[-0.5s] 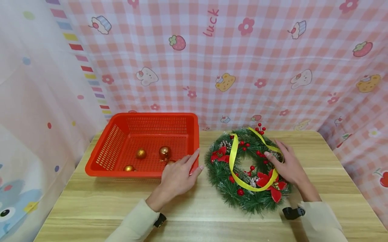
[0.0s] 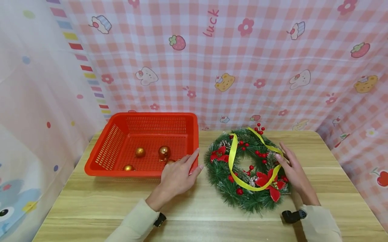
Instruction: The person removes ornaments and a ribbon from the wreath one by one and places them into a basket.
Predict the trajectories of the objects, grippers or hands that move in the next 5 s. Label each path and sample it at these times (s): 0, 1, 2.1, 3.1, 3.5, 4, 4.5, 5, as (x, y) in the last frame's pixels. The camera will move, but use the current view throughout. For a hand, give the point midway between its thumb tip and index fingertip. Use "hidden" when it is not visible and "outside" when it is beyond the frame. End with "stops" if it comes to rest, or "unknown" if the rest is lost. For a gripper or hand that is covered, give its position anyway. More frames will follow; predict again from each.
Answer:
yellow ribbon: (246, 186) (244, 186) (232, 148) (199, 125) (169, 114) (119, 106) (114, 123) (135, 138)
left hand: (200, 156) (239, 170) (222, 147) (189, 125) (155, 111) (98, 97) (98, 104) (127, 122)

